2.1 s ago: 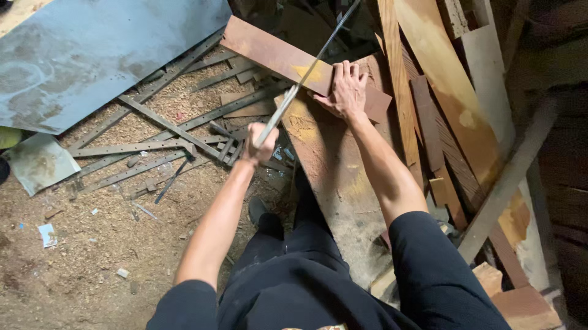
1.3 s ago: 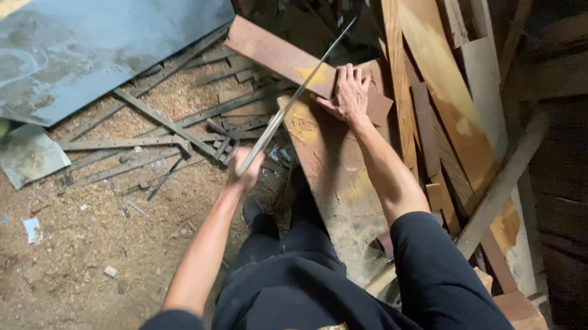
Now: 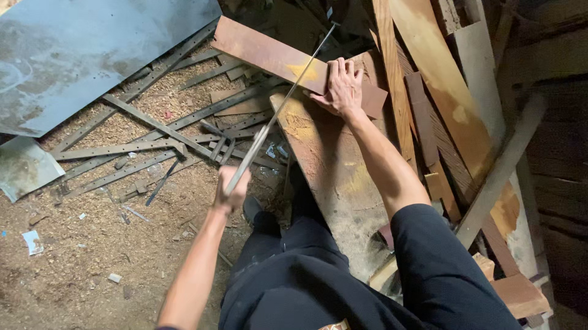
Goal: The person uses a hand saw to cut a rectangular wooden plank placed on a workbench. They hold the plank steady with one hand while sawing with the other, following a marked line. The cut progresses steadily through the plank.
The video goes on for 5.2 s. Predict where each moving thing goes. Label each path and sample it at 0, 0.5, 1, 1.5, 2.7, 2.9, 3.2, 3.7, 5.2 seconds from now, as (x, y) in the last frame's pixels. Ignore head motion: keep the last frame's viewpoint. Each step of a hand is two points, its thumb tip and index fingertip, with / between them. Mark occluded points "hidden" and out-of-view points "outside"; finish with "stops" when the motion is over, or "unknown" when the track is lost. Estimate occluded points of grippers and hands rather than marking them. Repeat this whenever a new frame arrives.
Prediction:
hand saw with pale handle: (280, 107) (297, 81) (302, 75) (286, 96) (286, 97) (303, 71) (272, 121) (278, 106) (286, 96)
left hand: (248, 175)/(243, 190) (264, 145)/(260, 160) (265, 137)/(261, 153) (256, 151)/(254, 167) (256, 152)/(252, 168) (276, 127)/(268, 138) (239, 183)/(235, 198) (242, 169)/(237, 185) (256, 148)/(252, 166)

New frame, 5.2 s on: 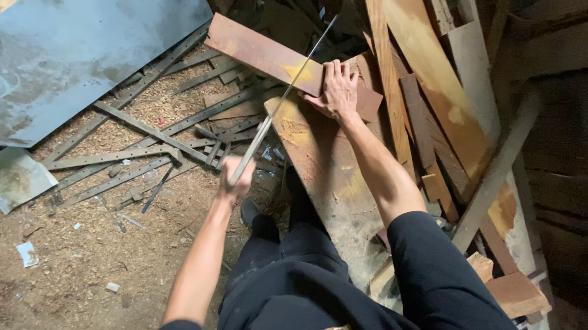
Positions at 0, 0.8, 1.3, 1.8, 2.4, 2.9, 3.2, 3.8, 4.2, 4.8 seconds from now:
hand saw with pale handle: (281, 101) (296, 75) (290, 85) (270, 119) (268, 122) (261, 138) (280, 92) (290, 78) (267, 122) (270, 116)
left hand: (253, 155)/(250, 173) (271, 133)/(264, 143) (259, 140)/(255, 155) (239, 181)/(235, 196) (238, 179)/(234, 195) (236, 194)/(233, 210) (246, 152)/(242, 167) (256, 128)/(252, 141) (234, 183)/(231, 198) (240, 167)/(239, 182)

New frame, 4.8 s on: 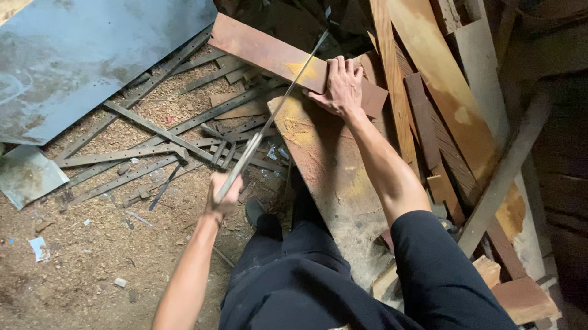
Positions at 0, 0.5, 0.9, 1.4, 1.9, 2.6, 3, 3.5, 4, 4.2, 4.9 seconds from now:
hand saw with pale handle: (272, 117) (263, 141) (292, 86) (296, 81) (288, 96) (295, 80) (266, 130) (275, 119) (293, 85) (275, 122) (283, 111)
left hand: (242, 168)/(240, 182) (232, 198)/(228, 216) (259, 142)/(254, 157) (265, 138)/(263, 152) (258, 155)/(254, 170) (266, 132)/(263, 149) (234, 190)/(233, 205) (245, 181)/(245, 196) (264, 142)/(262, 160) (250, 180)/(249, 197) (258, 178)/(256, 195)

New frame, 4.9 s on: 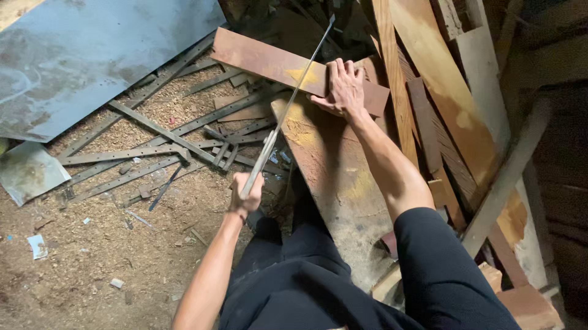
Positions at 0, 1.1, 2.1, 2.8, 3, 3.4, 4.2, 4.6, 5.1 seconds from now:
hand saw with pale handle: (287, 109) (287, 109) (289, 90) (297, 77) (286, 95) (296, 80) (293, 88) (292, 94) (282, 119)
left hand: (260, 174)/(258, 192) (260, 177)/(259, 195) (257, 148)/(253, 164) (267, 130)/(264, 144) (255, 157)/(251, 173) (266, 133)/(262, 149) (265, 150)/(261, 165) (267, 154)/(262, 170) (257, 182)/(253, 198)

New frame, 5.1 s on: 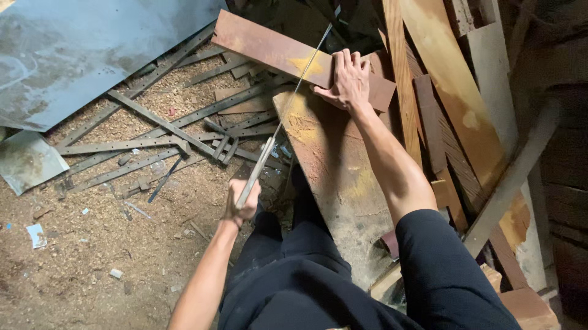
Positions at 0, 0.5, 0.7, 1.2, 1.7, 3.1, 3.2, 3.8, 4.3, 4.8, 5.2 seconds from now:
hand saw with pale handle: (283, 116) (266, 125) (274, 116) (266, 137) (273, 122) (289, 96) (297, 77) (294, 76) (292, 86) (277, 118) (273, 116)
left hand: (257, 181)/(252, 197) (235, 185)/(233, 199) (241, 178)/(238, 194) (234, 202)/(230, 217) (243, 178)/(240, 194) (258, 152)/(253, 168) (263, 131)/(260, 146) (263, 131)/(260, 146) (260, 138)/(254, 154) (245, 179)/(242, 195) (240, 179)/(235, 195)

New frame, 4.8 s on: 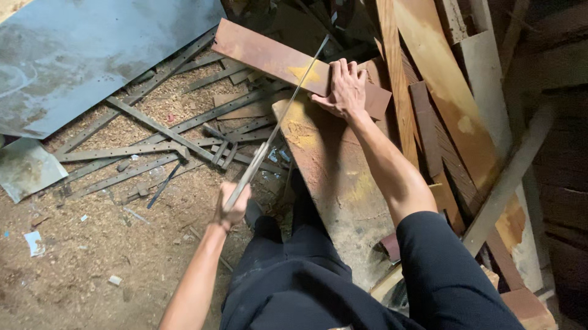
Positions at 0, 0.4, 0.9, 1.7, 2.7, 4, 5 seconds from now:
hand saw with pale handle: (277, 126) (274, 124) (295, 91) (266, 144) (295, 90) (283, 107) (297, 85)
left hand: (247, 186)/(244, 202) (242, 186)/(237, 202) (264, 149)/(260, 166) (238, 206)/(237, 222) (262, 147)/(257, 161) (249, 169)/(246, 188) (265, 138)/(261, 153)

